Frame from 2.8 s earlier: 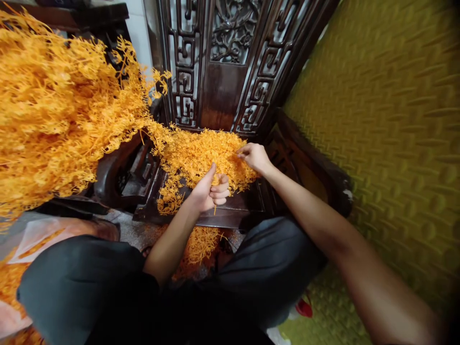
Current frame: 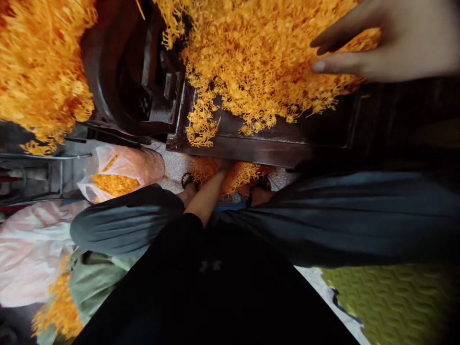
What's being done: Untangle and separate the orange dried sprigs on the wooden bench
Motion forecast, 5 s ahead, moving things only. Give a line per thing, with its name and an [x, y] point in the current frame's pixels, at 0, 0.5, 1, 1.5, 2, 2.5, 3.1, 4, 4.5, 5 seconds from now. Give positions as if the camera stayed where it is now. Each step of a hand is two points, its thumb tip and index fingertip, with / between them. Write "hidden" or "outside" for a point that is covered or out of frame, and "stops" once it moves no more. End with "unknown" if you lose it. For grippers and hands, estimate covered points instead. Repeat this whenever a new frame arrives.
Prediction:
orange flowering sprig: hidden hidden hidden hidden outside [307, 110] [274, 83] [208, 73] [207, 70] [220, 59]

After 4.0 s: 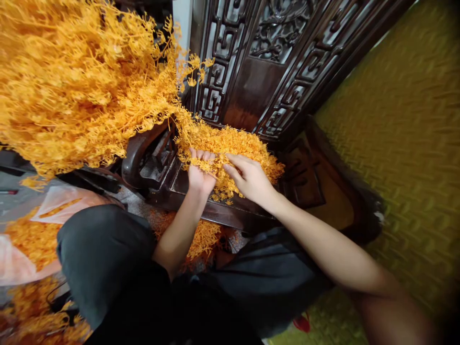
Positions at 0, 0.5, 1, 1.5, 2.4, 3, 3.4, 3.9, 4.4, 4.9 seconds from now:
orange flowering sprig: [206, 166] [205, 163] [212, 161] [222, 164] [222, 160] [223, 158] [223, 156] [215, 158] [224, 154] [221, 155]
left hand: [187, 142]/[198, 162] [179, 146]/[196, 162] [188, 148]/[205, 162] [202, 147]/[215, 163] [201, 140]/[214, 157] [199, 141]/[213, 158] [200, 141]/[214, 156] [192, 140]/[208, 158] [199, 135]/[214, 154] [194, 135]/[210, 154]
right hand: [222, 169]/[218, 159] [251, 144]/[251, 137] [245, 137]/[246, 146] [231, 140]/[237, 154] [243, 141]/[241, 146] [249, 129]/[242, 147] [230, 140]/[242, 152] [247, 146]/[244, 144] [234, 136]/[234, 147] [238, 145]/[234, 152]

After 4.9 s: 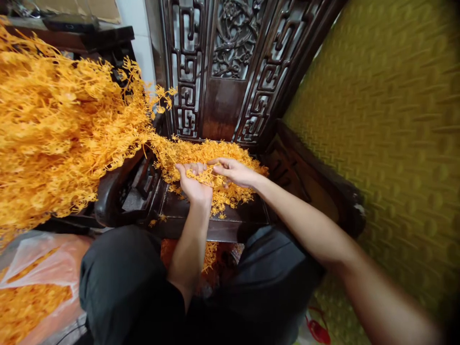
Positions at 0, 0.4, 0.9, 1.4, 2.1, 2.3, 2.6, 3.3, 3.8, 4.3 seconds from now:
orange flowering sprig: [201, 176] [206, 177] [167, 192] [192, 185] [198, 181] [203, 181] [207, 177] [192, 177] [193, 175] [178, 178]
left hand: [170, 163]/[190, 177] [175, 164]/[194, 178] [145, 172]/[167, 189] [165, 166]/[183, 182] [174, 162]/[190, 176] [184, 160]/[202, 171] [188, 162]/[205, 168] [162, 172]/[185, 173] [165, 171]/[186, 180] [156, 169]/[174, 179]
right hand: [216, 164]/[215, 169] [221, 164]/[223, 167] [240, 149]/[237, 150] [230, 156]/[229, 154] [216, 184]/[218, 178] [217, 182]/[214, 170] [221, 167]/[220, 166] [201, 164]/[201, 164] [208, 159]/[213, 163] [232, 148]/[233, 152]

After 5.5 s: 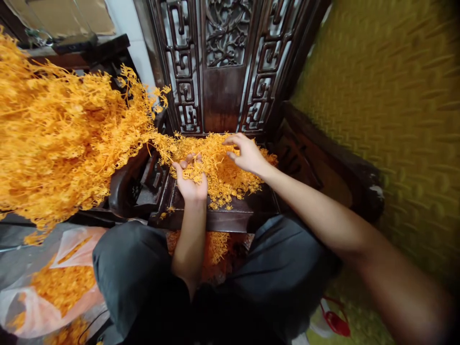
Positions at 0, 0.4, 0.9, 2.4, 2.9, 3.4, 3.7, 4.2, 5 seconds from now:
orange flowering sprig: [194, 171] [197, 170] hidden [205, 170] [204, 167] [205, 169] [202, 174] [199, 175] [203, 170]
right hand: [230, 153]/[226, 148] [208, 173]/[203, 162] [228, 154]/[227, 154] [218, 203]/[201, 205] [230, 149]/[232, 146] [211, 171]/[203, 154] [205, 189]/[196, 168] [202, 181]/[202, 182] [213, 156]/[213, 157]

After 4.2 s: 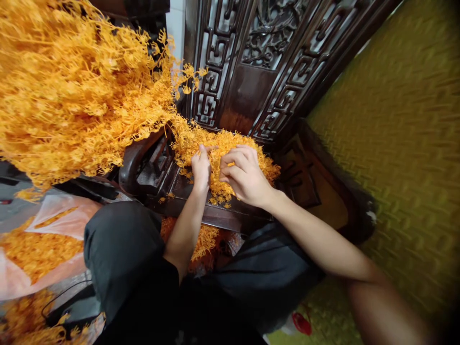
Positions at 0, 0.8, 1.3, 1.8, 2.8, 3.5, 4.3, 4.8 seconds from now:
orange flowering sprig: [215, 165] [218, 162] [214, 162] [214, 162] [220, 164] [214, 161] [214, 169] [216, 246]
left hand: [204, 140]/[218, 148] [207, 143]/[224, 145] [204, 145]/[216, 152] [200, 145]/[215, 150] [206, 148]/[222, 151] [202, 146]/[219, 141] [200, 147]/[223, 152] [231, 247]/[231, 246]
right hand: [222, 172]/[222, 173] [233, 150]/[231, 151] [224, 165]/[223, 167] [247, 148]/[241, 150] [244, 150]/[240, 149] [213, 169]/[215, 168] [250, 152]/[251, 148] [269, 140]/[269, 130]

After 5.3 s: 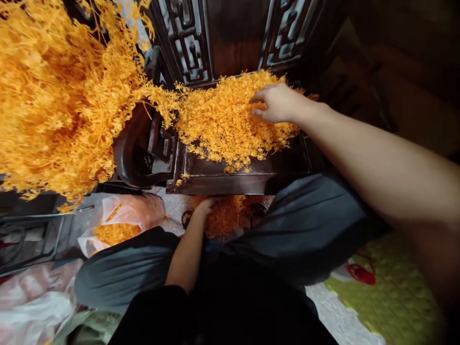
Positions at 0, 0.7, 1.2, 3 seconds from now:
left hand: [227, 192]/[225, 190] [199, 179]/[192, 172] [209, 159]/[214, 151] [273, 172]/[272, 174]
right hand: [252, 113]/[250, 102] [263, 87]/[268, 76] [267, 137]/[277, 135] unknown

